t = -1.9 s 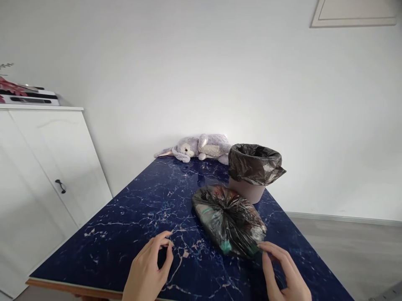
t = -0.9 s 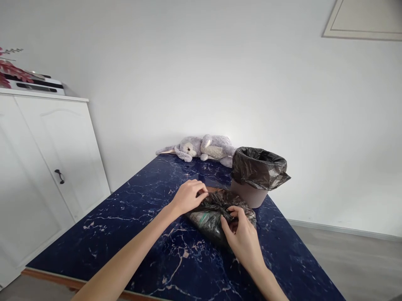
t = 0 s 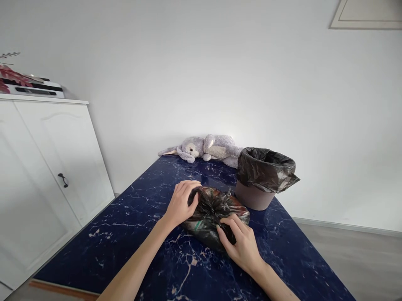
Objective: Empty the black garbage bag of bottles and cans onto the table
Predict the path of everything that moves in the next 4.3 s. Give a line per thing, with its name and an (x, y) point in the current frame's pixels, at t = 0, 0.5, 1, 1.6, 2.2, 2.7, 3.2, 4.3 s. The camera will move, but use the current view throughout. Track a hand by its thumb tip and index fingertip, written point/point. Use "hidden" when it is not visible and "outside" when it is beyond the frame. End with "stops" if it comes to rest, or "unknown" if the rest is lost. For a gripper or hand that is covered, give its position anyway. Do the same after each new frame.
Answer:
black garbage bag: (214, 216) (218, 214) (210, 211) (199, 226) (202, 227) (205, 233) (206, 223) (208, 241)
left hand: (197, 194)/(202, 188) (208, 201)/(210, 203) (185, 181)/(188, 186) (172, 181)/(171, 183) (181, 245)/(188, 245) (185, 255)/(193, 254) (191, 249)/(204, 230) (204, 248)/(216, 222)
right hand: (220, 226)/(219, 224) (223, 223)/(221, 225) (216, 242)/(212, 243) (208, 297)/(204, 278) (219, 261)/(210, 250) (244, 252)/(238, 241) (215, 247)/(214, 242) (254, 256)/(255, 266)

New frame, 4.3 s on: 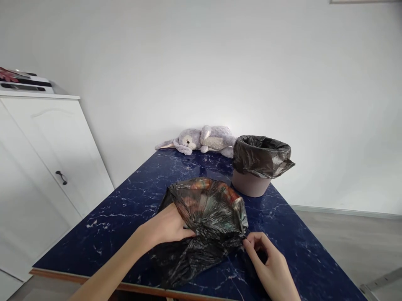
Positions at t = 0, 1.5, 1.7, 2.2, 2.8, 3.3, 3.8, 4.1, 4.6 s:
black garbage bag: (202, 227) (199, 233) (201, 234) (204, 234) (204, 241) (198, 238) (199, 238) (197, 235) (198, 235)
clear plastic bottle with teal cap: hidden hidden hidden hidden (205, 233) (108, 197) (102, 198) (105, 191) (108, 189)
left hand: (198, 234)/(209, 209) (132, 181)/(105, 173) (164, 232)/(176, 236) unknown
right hand: (246, 238)/(247, 248) (251, 239)/(253, 243) (251, 239)/(252, 243) (250, 239)/(252, 243) (254, 238)/(253, 240) (250, 240)/(250, 244) stops

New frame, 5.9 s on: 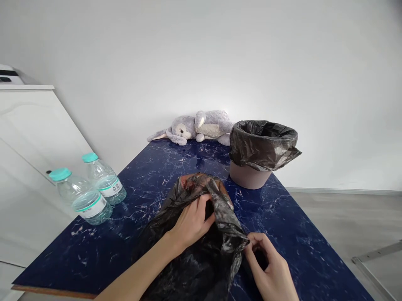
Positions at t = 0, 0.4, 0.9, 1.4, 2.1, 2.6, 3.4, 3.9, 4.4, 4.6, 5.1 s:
black garbage bag: (201, 244) (197, 248) (201, 247) (199, 244) (198, 245) (196, 245) (203, 246) (202, 237) (204, 235) (209, 234) (194, 239)
orange soda can: hidden hidden hidden (196, 208) (51, 257) (33, 260) (25, 264) stops
orange soda can: hidden hidden hidden hidden (191, 182) (191, 182) (191, 182) (190, 188) (190, 193) (187, 201) (89, 204)
left hand: (215, 214)/(215, 197) (221, 224)/(224, 210) (215, 212)/(215, 211) (204, 206)/(202, 193) (8, 272)/(66, 237) (71, 259)/(54, 247) (183, 241)/(197, 222) (199, 186)/(203, 181) (201, 199)/(199, 198) (193, 217)/(196, 200) (46, 210)/(116, 180)
right hand: (245, 244)/(244, 247) (244, 247)/(244, 249) (245, 247)/(246, 250) (247, 246)/(248, 250) (263, 244)/(263, 247) (261, 245)/(261, 247) (260, 244)/(260, 247) (258, 243)/(257, 246) (267, 241)/(266, 245) (277, 240)/(276, 244) (279, 241)/(279, 240)

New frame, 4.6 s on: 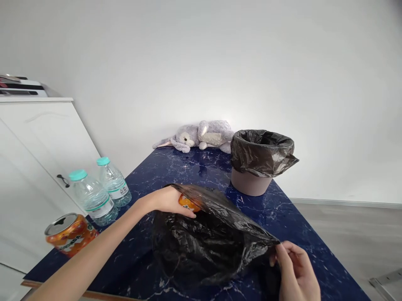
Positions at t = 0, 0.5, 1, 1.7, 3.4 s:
black garbage bag: (210, 237) (196, 242) (211, 247) (209, 253) (219, 194)
orange soda can: (190, 202) (107, 197) (140, 179) (149, 187) (149, 187)
left hand: (195, 217)/(198, 202) (77, 198)/(129, 178) (149, 175)/(139, 170) (161, 201)/(150, 195) (156, 186)/(163, 180)
right hand: (277, 243)/(277, 249) (279, 244)/(281, 246) (290, 245)/(294, 252) (283, 247)/(285, 250) (283, 258)/(293, 246)

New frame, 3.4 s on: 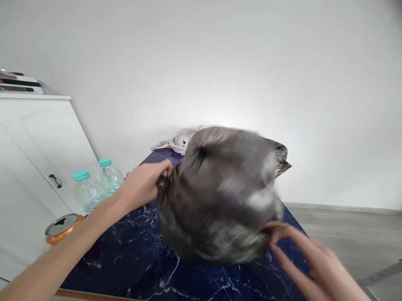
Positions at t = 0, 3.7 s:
black garbage bag: (220, 196) (224, 244)
left hand: (160, 187)/(167, 181) (172, 234)/(179, 207)
right hand: (279, 255)/(289, 245) (258, 256)/(258, 223)

